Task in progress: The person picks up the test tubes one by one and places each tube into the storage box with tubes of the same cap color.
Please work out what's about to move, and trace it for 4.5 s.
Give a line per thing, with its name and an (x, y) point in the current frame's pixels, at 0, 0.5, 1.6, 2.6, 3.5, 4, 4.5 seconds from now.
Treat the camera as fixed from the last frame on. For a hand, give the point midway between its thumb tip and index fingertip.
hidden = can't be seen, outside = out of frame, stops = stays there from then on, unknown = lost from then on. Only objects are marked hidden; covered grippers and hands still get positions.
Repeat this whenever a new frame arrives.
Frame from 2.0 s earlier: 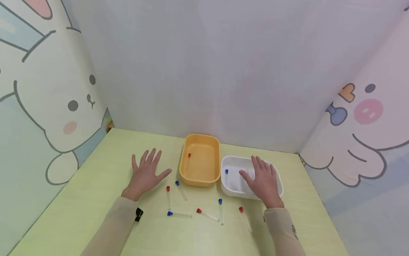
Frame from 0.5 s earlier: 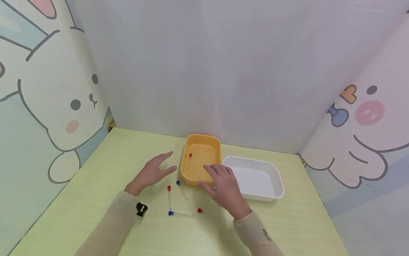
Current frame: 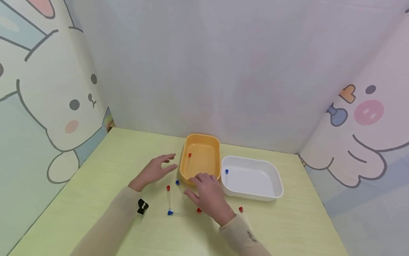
red-capped clear test tube: (169, 198) (169, 198) (168, 196) (174, 197) (193, 175) (199, 159) (202, 152)
left hand: (175, 162) (173, 161) (181, 162) stops
right hand: (186, 189) (173, 201) (169, 207) (176, 208) (194, 186) (202, 168) (203, 161)

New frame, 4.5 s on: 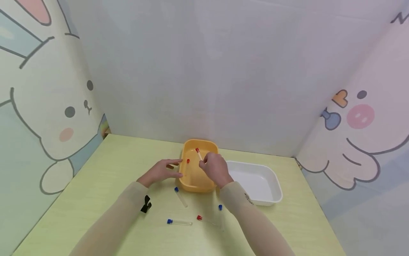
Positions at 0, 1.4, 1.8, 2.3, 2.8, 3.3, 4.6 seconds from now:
red-capped clear test tube: (201, 157) (201, 160) (196, 165) (193, 169) stops
right hand: (202, 167) (198, 159) (193, 163) (191, 168) (187, 170) (186, 170) (197, 164)

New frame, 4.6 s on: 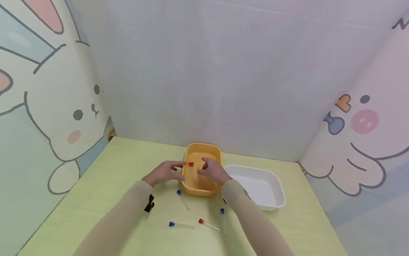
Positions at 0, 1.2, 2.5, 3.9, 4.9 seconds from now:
red-capped clear test tube: (210, 225) (210, 225) (210, 225) (205, 210) (207, 177)
right hand: (199, 167) (204, 194) (206, 222) (202, 215) (202, 174)

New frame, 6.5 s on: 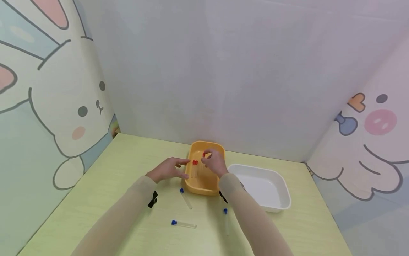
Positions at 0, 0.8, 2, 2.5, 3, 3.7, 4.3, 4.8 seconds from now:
red-capped clear test tube: (204, 164) (202, 169) stops
right hand: (201, 158) (200, 165) (196, 165) (197, 166) (204, 160) (220, 162) (244, 183) (249, 207)

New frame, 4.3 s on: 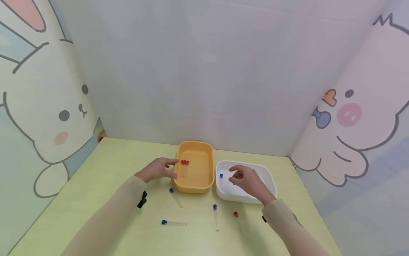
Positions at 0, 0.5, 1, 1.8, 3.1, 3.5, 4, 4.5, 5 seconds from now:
red-capped clear test tube: (241, 225) (241, 225) (241, 225) (240, 224) (225, 217) (219, 195) (211, 172) (206, 158) (199, 156)
right hand: (230, 179) (234, 201) (236, 215) (239, 223) (223, 218) (217, 194) (209, 170) (203, 156) (196, 153)

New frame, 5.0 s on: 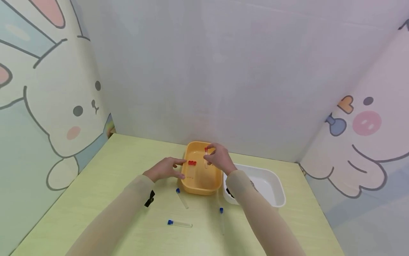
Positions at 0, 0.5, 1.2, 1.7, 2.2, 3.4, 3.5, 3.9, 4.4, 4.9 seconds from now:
red-capped clear test tube: (208, 158) (202, 162) (200, 169) (197, 170) stops
left hand: (185, 170) (186, 170) (186, 170) (185, 170) (185, 170) (185, 169) (185, 169) (182, 169) (177, 173) (179, 174)
right hand: (205, 154) (200, 159) (198, 166) (196, 167) (197, 166) (195, 169) (196, 169) (196, 168) (202, 162) (217, 157)

